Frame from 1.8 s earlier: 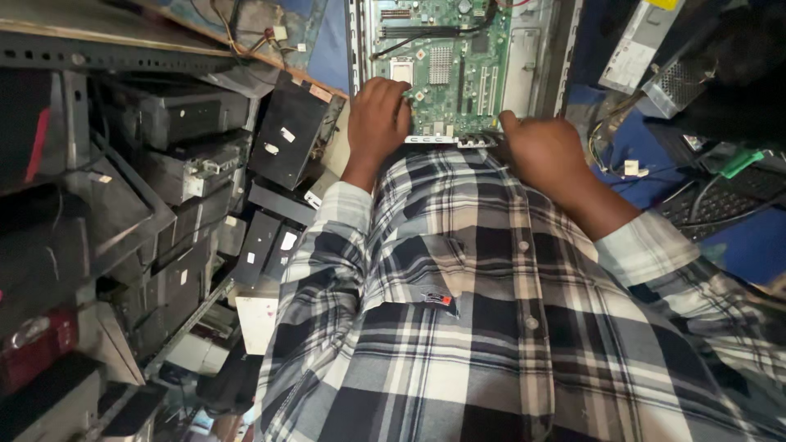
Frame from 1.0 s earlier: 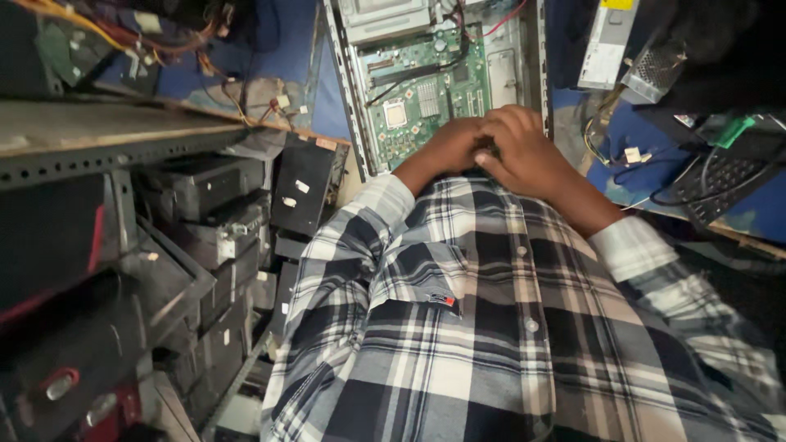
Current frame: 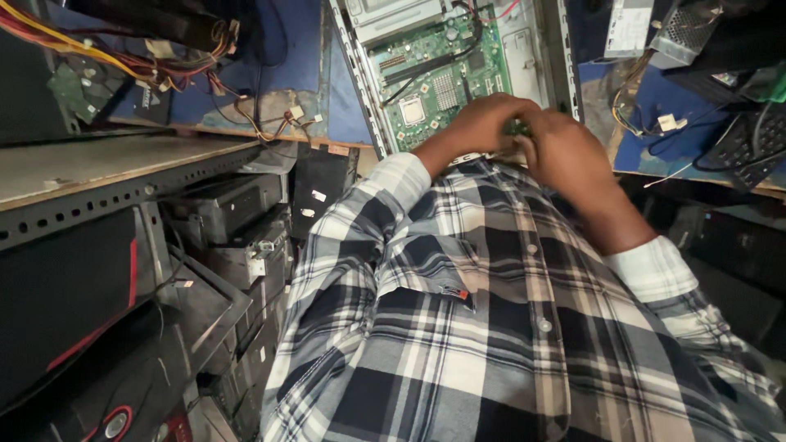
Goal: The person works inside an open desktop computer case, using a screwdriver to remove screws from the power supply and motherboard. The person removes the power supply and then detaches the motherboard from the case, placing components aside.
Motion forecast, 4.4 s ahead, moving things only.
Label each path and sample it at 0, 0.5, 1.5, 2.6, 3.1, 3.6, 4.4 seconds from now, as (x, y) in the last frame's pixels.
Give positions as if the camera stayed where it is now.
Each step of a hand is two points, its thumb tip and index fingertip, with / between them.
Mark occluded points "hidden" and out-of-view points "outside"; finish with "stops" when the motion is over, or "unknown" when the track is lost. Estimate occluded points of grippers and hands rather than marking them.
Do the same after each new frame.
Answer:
green-handled screwdriver: (517, 128) (519, 121) (513, 111) (383, 100) (377, 123) (379, 123) (379, 114)
left hand: (522, 143)/(539, 112) (521, 138)/(536, 109) (519, 127)/(521, 105) (396, 100)/(392, 88) (387, 116)/(382, 107) (389, 115)/(383, 109) (391, 106)/(385, 103)
right hand: (522, 142)/(524, 118) (531, 127)/(532, 111) (568, 132)/(574, 102) (610, 134)/(611, 127) unknown

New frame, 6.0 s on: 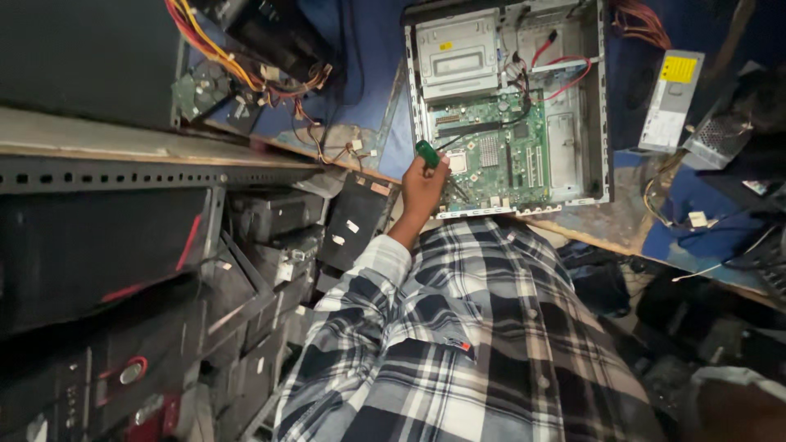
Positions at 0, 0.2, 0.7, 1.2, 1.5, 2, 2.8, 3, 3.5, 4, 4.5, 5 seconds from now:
green-handled screwdriver: (436, 163) (442, 165) (457, 177) (431, 198) (430, 205) (430, 206) (431, 210) (437, 221) (430, 210) stops
left hand: (449, 154)/(446, 152) (455, 158)/(452, 146) (463, 187)/(461, 168) (436, 202)/(427, 200) (435, 206)/(430, 197) (438, 208)/(431, 195) (441, 209)/(431, 197) (438, 206)/(431, 203) (427, 179)/(419, 164) (436, 193)/(419, 178) (446, 192)/(427, 182) (448, 198)/(434, 191)
right hand: outside (722, 390)/(677, 354) (482, 196)/(465, 160) (440, 205)/(424, 193) (440, 210)/(423, 200) (441, 210)/(423, 200) (444, 211)/(423, 205) (443, 230)/(425, 223) (417, 192)/(423, 186) (410, 185)/(417, 182) (417, 198)/(417, 191) (445, 207)/(436, 206)

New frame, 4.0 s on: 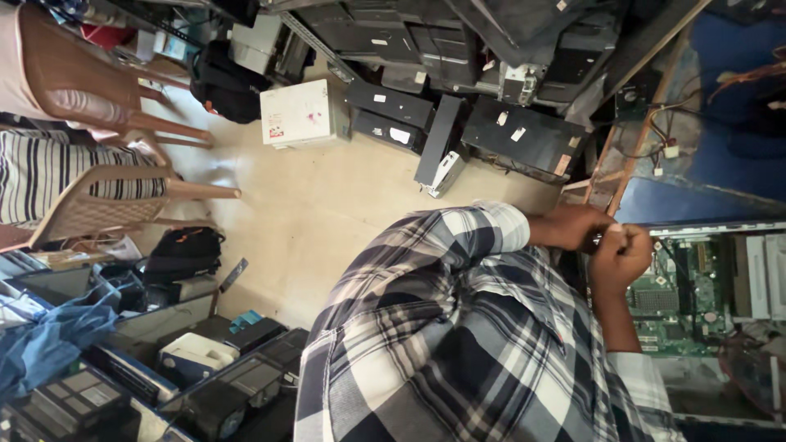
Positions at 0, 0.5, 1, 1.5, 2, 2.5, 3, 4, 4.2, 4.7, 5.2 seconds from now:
green-handled screwdriver: (598, 238) (597, 241) (594, 242) (597, 240) (597, 240) (597, 240) (596, 243) (599, 236) (592, 222) (522, 186) (555, 170)
left hand: (615, 256)/(632, 237) (606, 263)/(617, 243) (601, 265)/(609, 251) (594, 256)/(609, 241) (598, 260)/(626, 251) (597, 251)/(619, 247) (599, 260)/(633, 250) (609, 253)/(614, 246) (604, 241)/(606, 235) (538, 191)/(537, 190) (570, 176)/(567, 178)
right hand: (617, 225)/(616, 231) (610, 236)/(615, 235) (596, 263)/(596, 254) (607, 268)/(613, 243) (604, 265)/(601, 250) (600, 259)/(608, 250) (598, 256)/(613, 262) (604, 306)/(616, 295) (591, 285)/(596, 278) (580, 240)/(583, 246) (603, 236)/(602, 239)

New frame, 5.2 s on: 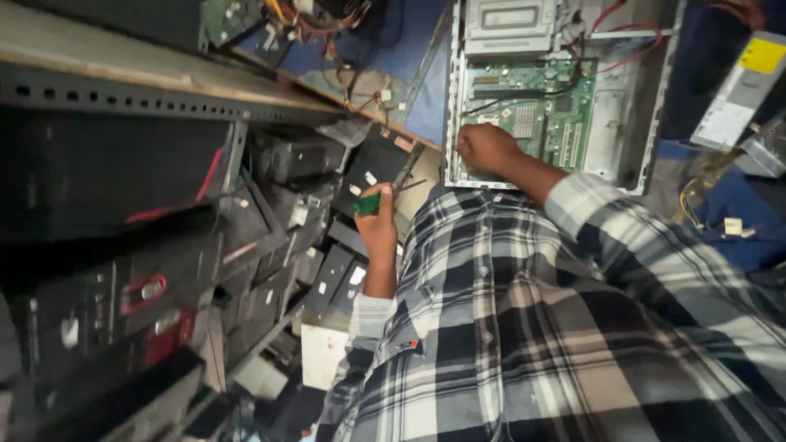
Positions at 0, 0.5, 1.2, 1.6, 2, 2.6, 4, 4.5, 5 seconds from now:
green-handled screwdriver: (379, 200) (429, 145) (447, 130) (455, 129) (517, 107) (602, 86) (577, 89) (576, 95) (593, 83)
left hand: (387, 189)/(390, 188) (444, 141)/(447, 144) (463, 124)/(464, 125) (469, 121)/(472, 124) (539, 113)/(537, 97) (594, 98)/(599, 80) (593, 112)/(606, 101) (597, 99)/(598, 90) (602, 106)/(614, 81)
right hand: (458, 147)/(462, 145) (589, 195)/(592, 189) outside outside unknown

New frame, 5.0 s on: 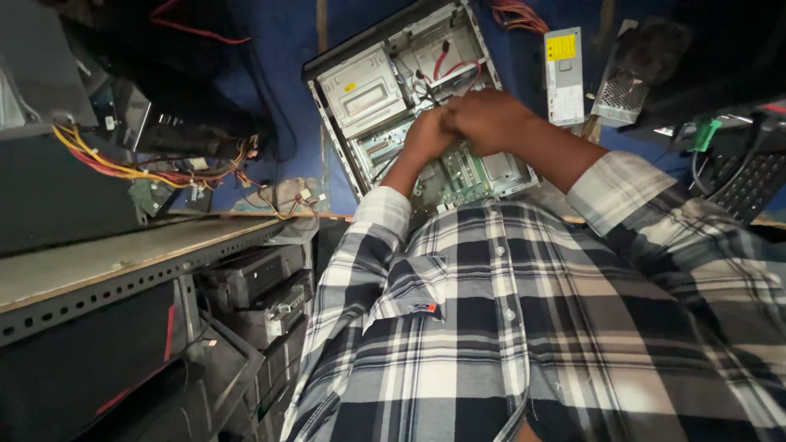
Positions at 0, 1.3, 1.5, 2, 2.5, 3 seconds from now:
right hand: (465, 136)/(455, 126) (458, 136)/(458, 112) (460, 133)/(451, 110) (460, 132)/(457, 116) (461, 129)/(462, 115) (486, 121)/(469, 96)

